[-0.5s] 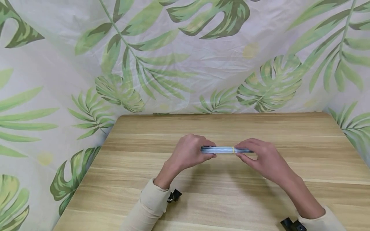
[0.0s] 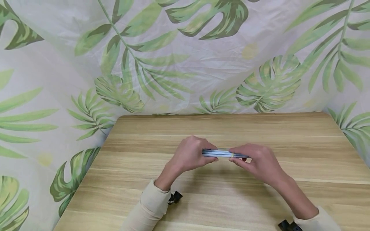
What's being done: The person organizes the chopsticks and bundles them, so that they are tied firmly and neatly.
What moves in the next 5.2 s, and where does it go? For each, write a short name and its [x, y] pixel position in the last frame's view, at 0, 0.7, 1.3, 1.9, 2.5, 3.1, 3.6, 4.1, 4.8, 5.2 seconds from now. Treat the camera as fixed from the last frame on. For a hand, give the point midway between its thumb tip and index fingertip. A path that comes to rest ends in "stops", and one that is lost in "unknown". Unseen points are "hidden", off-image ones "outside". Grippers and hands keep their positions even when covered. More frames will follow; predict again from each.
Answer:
left hand: [210, 156] [210, 155] [211, 158] [208, 156] [209, 157] [209, 157] [204, 157] [196, 157] stops
right hand: [223, 156] [226, 155] [220, 157] [223, 158] [222, 159] [222, 158] [233, 158] [238, 157] [240, 156] [237, 158]

